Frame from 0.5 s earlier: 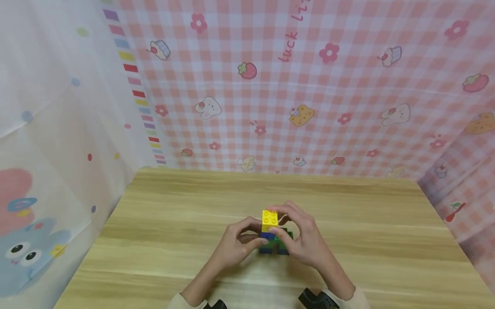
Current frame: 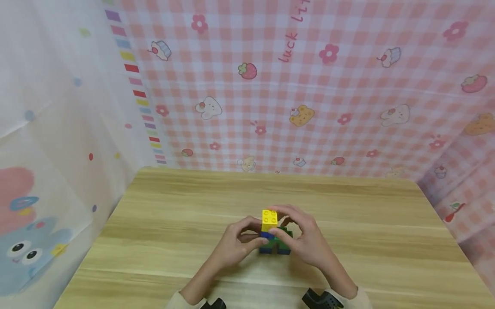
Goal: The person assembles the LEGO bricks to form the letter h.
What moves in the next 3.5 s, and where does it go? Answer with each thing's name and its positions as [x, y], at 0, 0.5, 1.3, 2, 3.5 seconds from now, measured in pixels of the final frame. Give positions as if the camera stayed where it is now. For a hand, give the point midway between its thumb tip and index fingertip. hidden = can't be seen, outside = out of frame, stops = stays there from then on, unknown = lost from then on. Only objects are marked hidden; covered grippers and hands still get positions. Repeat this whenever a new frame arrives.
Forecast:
right hand: [268, 216] [277, 224] [283, 234] [283, 233] [284, 239]

